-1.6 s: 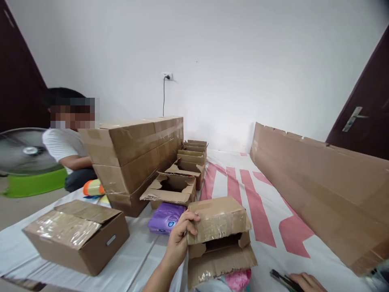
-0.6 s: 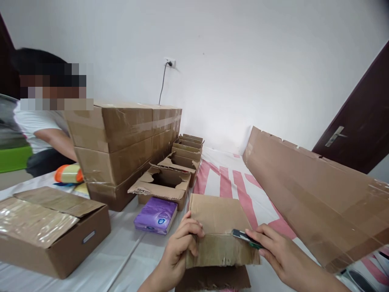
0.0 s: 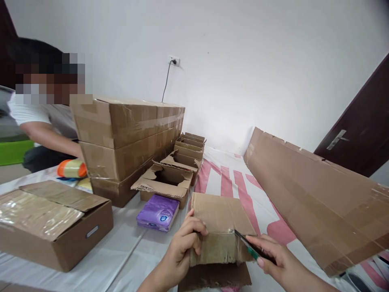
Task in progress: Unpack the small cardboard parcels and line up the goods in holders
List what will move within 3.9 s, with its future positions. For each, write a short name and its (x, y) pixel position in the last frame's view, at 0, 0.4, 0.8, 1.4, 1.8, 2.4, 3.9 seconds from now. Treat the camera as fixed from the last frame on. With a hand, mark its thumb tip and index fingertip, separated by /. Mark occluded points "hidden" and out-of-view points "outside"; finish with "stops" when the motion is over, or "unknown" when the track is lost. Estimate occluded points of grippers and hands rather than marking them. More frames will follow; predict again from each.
small open cardboard box: (220, 235) (220, 234) (220, 233) (223, 233) (218, 235) (226, 236) (215, 229)
green and black utility knife: (254, 248) (252, 246) (248, 238) (256, 230) (238, 223) (243, 285) outside
left hand: (195, 241)/(198, 257) (193, 239)/(196, 254) (193, 240)/(195, 254) (194, 239)/(197, 253) (193, 236)/(198, 251) (196, 232)/(201, 245) (189, 223)/(197, 213)
right hand: (255, 256)/(242, 237) (252, 255)/(242, 235) (262, 247)/(245, 231) (254, 236)/(247, 219) (233, 230)/(231, 224) (240, 291)/(235, 279) outside

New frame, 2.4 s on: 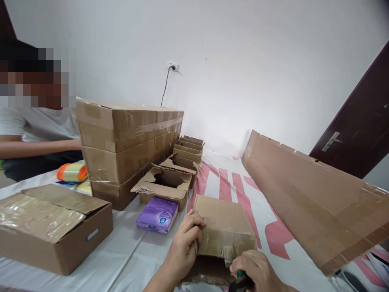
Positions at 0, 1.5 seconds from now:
small open cardboard box: (224, 235) (214, 229)
green and black utility knife: (241, 281) outside
left hand: (195, 232)/(200, 245) (188, 224)/(196, 214)
right hand: (238, 287)/(233, 277) outside

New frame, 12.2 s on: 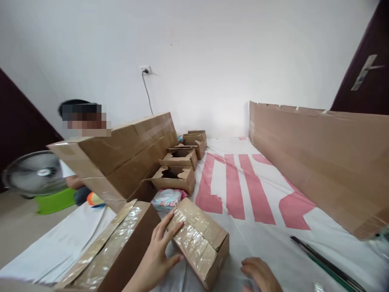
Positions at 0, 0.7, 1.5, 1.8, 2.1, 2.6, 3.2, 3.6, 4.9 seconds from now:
green and black utility knife: (322, 263) (291, 227) (244, 225) (286, 230) (272, 238) (296, 255) (264, 263) stops
small taped cardboard parcel: (199, 241) (225, 245) (216, 249) (222, 247) (223, 246) (223, 245) (216, 247) (217, 246) (218, 251)
left hand: (185, 249)/(185, 223) (197, 265)/(198, 250) (197, 266)/(196, 252) (196, 266)/(196, 252) (196, 266)/(196, 253) (195, 265)/(192, 248) (195, 265)/(198, 233) (195, 267)/(198, 238) (197, 267)/(195, 237)

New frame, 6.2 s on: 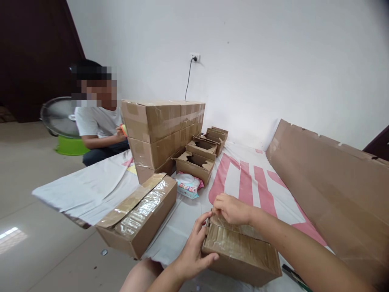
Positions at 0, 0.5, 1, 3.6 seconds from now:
right hand: (221, 213)/(218, 218) (220, 218)/(218, 222) (224, 216)/(221, 223) (221, 223)/(218, 223)

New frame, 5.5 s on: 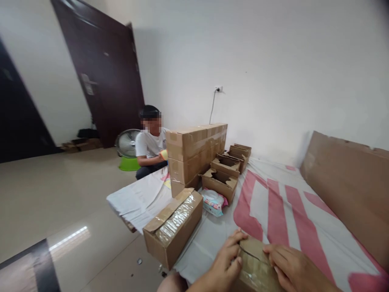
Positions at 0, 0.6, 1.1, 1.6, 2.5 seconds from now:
small taped cardboard parcel: (258, 268) (279, 278) (279, 273) (281, 288) (271, 281)
left hand: (243, 261)/(249, 255) (241, 256)/(249, 248) (241, 258)/(249, 253) (241, 258)/(248, 246) (239, 253)/(246, 240)
right hand: (278, 263)/(266, 266) (299, 258)/(299, 261) unknown

